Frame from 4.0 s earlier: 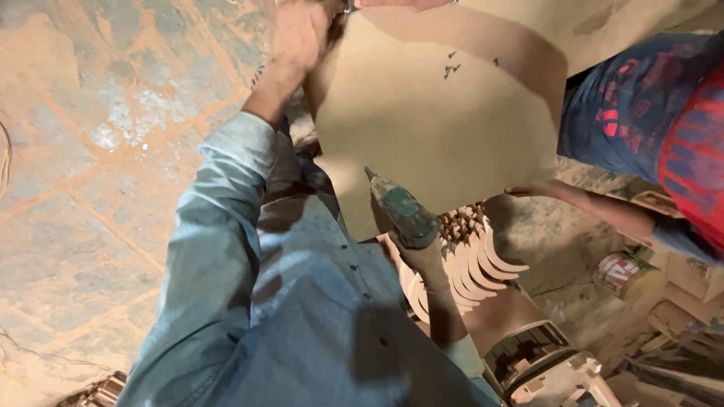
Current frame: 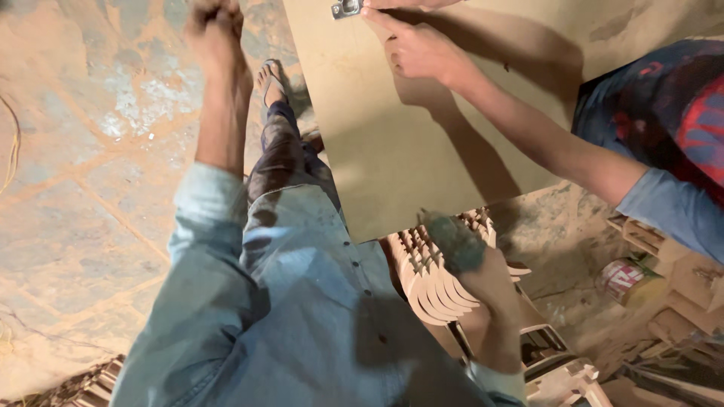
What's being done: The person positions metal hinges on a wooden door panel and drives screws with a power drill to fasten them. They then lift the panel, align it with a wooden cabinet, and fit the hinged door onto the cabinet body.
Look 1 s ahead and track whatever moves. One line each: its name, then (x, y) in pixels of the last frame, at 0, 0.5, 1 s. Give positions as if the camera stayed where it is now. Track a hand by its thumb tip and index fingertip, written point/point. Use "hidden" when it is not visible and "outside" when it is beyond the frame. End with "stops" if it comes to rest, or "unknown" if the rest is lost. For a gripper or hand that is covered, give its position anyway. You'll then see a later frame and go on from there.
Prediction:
teal power drill: (455, 241) (451, 219) (446, 184)
left hand: outside (342, 113)/(343, 109) (370, 100)/(376, 115)
right hand: (446, 259)/(451, 232) (421, 232)/(423, 219) (420, 204)/(430, 181)

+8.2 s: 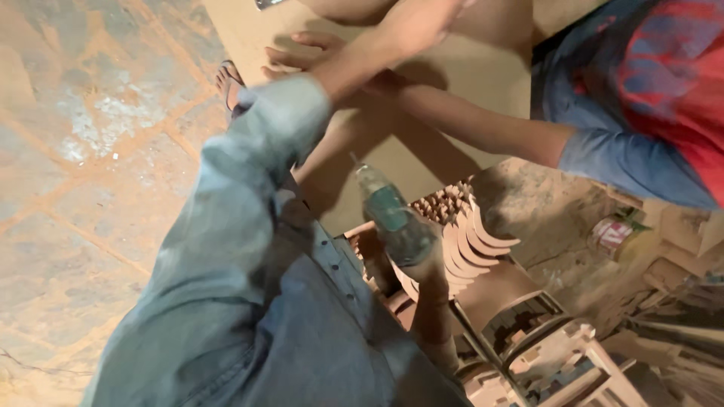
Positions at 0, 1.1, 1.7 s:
teal power drill: (393, 219) (414, 93) (372, 18)
left hand: (448, 25)/(462, 9) (325, 32)/(333, 38) outside
right hand: (378, 236)/(385, 216) (389, 132)/(397, 106) (362, 65)/(368, 53)

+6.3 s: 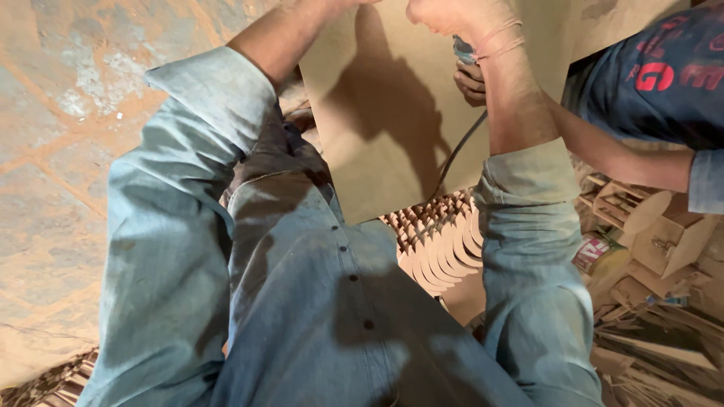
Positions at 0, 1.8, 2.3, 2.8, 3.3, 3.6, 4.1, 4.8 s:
teal power drill: (464, 45) (466, 46) (467, 171) (423, 232) (414, 242) (406, 257) (517, 228) (626, 38)
wooden door panel with metal hinges: (430, 79) (430, 79) (426, 83) (422, 89) (437, 90) (444, 86) (441, 68) (407, 55)
right hand: (420, 13)/(438, 20) (419, 23)/(434, 20) (438, 193)/(456, 166) (396, 241)/(402, 236) (386, 249)/(393, 237) (383, 264)/(394, 249) (492, 229)/(507, 218) (594, 54)/(617, 42)

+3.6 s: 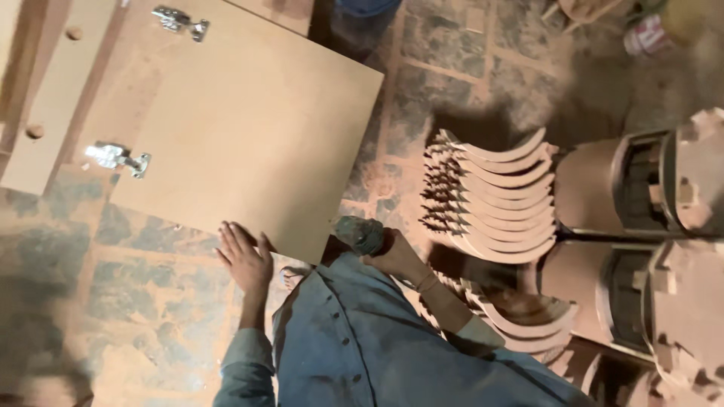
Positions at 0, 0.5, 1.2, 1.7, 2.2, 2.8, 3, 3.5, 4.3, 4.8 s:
teal power drill: (361, 235) (390, 125) outside outside outside outside outside hidden hidden hidden
wooden door panel with metal hinges: (251, 133) (246, 129) (247, 146) (253, 146) (248, 144) (257, 162) (241, 195) outside outside outside
left hand: (261, 236)/(230, 224) (272, 229)/(236, 235) (286, 256)/(275, 263) (303, 263)/(292, 268) (289, 258)/(285, 263) (235, 259)/(253, 270) (252, 316)/(264, 314) outside unknown
right hand: (362, 258)/(365, 240) (390, 147)/(394, 129) (309, 12)/outside outside (304, 22)/outside (320, 60)/(332, 71) (303, 80)/(320, 89) (167, 241)/(200, 228) outside outside

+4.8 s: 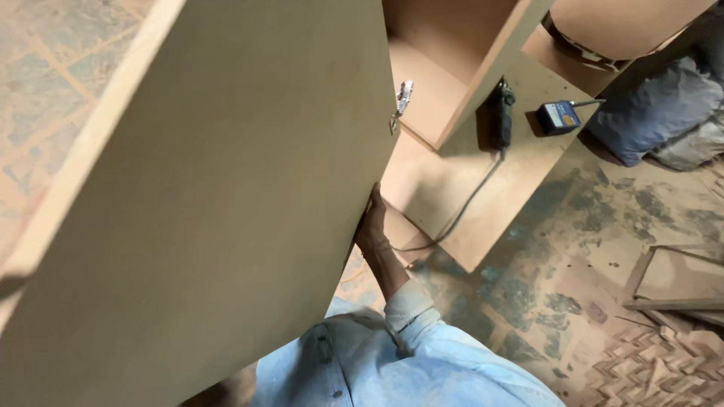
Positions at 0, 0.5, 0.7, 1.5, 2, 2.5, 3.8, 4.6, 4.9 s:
wooden door panel with metal hinges: (204, 192) (240, 106) (232, 111) (195, 58) (216, 55) (201, 43) (186, 37) (182, 33) (178, 34)
left hand: (127, 267)/(77, 203) (191, 167)/(156, 116) (192, 158)/(147, 118) (156, 97)/(131, 87) (182, 87)/(170, 83) (154, 82)/(148, 76) (112, 60)/(97, 41) (113, 60)/(104, 48) (108, 72)/(105, 71)
right hand: (379, 184)/(356, 177) (339, 157)/(315, 149) (343, 153)/(319, 143) (332, 103)/(311, 97) (327, 97)/(308, 92) (319, 97)/(304, 92) (317, 78)/(302, 72) (313, 73)/(297, 67) (312, 71)/(295, 65)

